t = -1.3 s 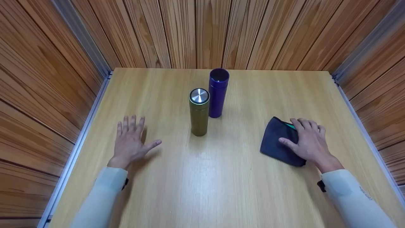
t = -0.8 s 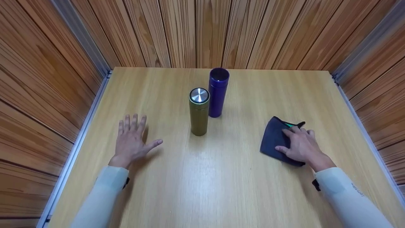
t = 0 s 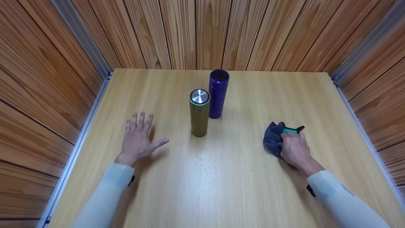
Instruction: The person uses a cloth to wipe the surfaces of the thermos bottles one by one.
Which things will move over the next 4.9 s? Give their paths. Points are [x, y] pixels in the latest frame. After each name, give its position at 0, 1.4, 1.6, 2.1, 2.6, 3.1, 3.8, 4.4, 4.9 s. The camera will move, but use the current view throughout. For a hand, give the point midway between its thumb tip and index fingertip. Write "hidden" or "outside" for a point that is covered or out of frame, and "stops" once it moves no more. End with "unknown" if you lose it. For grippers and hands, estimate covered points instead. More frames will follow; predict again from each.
gold thermos bottle with silver lid: [199, 113] [199, 113] [199, 113] [200, 113] [202, 114] [205, 118] [210, 125] [216, 132] [216, 132]
dark gray cloth: [278, 140] [273, 141] [271, 141] [269, 141] [267, 141] [266, 141] [264, 141] [258, 141] [238, 135]
right hand: [284, 142] [280, 137] [278, 138] [277, 137] [275, 138] [274, 139] [272, 139] [265, 138] [246, 131]

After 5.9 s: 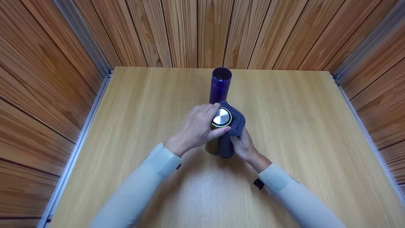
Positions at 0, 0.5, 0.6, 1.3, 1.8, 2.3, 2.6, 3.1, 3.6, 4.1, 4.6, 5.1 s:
dark gray cloth: [233, 129] [235, 128] [235, 129] [231, 132] [235, 132] [232, 140] [229, 136] [232, 140] [229, 143] [228, 145] [232, 141] [228, 146]
right hand: [232, 124] [236, 119] [235, 121] [231, 124] [235, 123] [231, 131] [229, 131] [234, 132] [231, 137] [230, 140] [233, 132] [227, 140]

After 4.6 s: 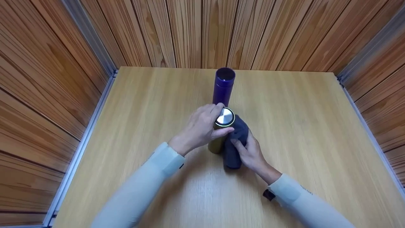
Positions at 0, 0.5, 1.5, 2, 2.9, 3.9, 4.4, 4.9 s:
dark gray cloth: [235, 141] [230, 146] [225, 146] [228, 149] [236, 136] [237, 125] [238, 120] [236, 121]
right hand: [236, 132] [230, 140] [225, 140] [232, 142] [240, 129] [237, 116] [239, 112] [232, 112]

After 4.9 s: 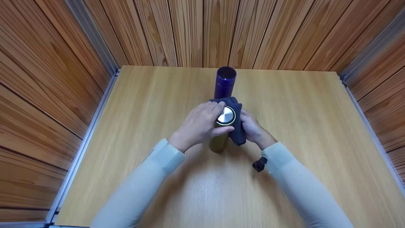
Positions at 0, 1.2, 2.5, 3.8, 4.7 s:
dark gray cloth: [237, 120] [236, 119] [236, 122] [235, 129] [234, 135]
right hand: [233, 111] [231, 113] [230, 116] [229, 119] [231, 120]

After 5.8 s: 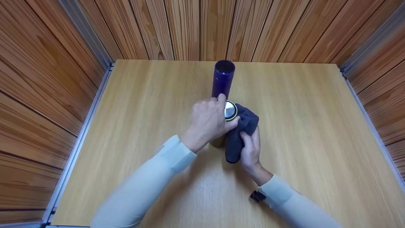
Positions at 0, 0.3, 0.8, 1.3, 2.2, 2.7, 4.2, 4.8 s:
dark gray cloth: [240, 132] [236, 135] [235, 129] [235, 131] [228, 140] [230, 132] [229, 136] [226, 144]
right hand: [248, 124] [241, 132] [232, 122] [237, 124] [231, 133] [228, 124] [228, 128] [228, 137]

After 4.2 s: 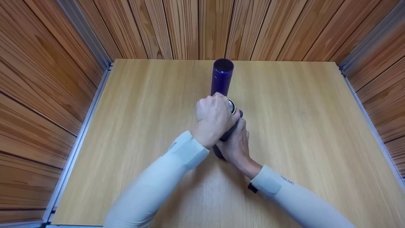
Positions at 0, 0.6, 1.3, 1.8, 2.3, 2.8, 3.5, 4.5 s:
dark gray cloth: [228, 134] [225, 143] [225, 140] [227, 134] [223, 144] [230, 140] [242, 122] [238, 106]
right hand: [227, 127] [227, 136] [228, 133] [227, 129] [230, 135] [235, 133] [243, 117] [237, 99]

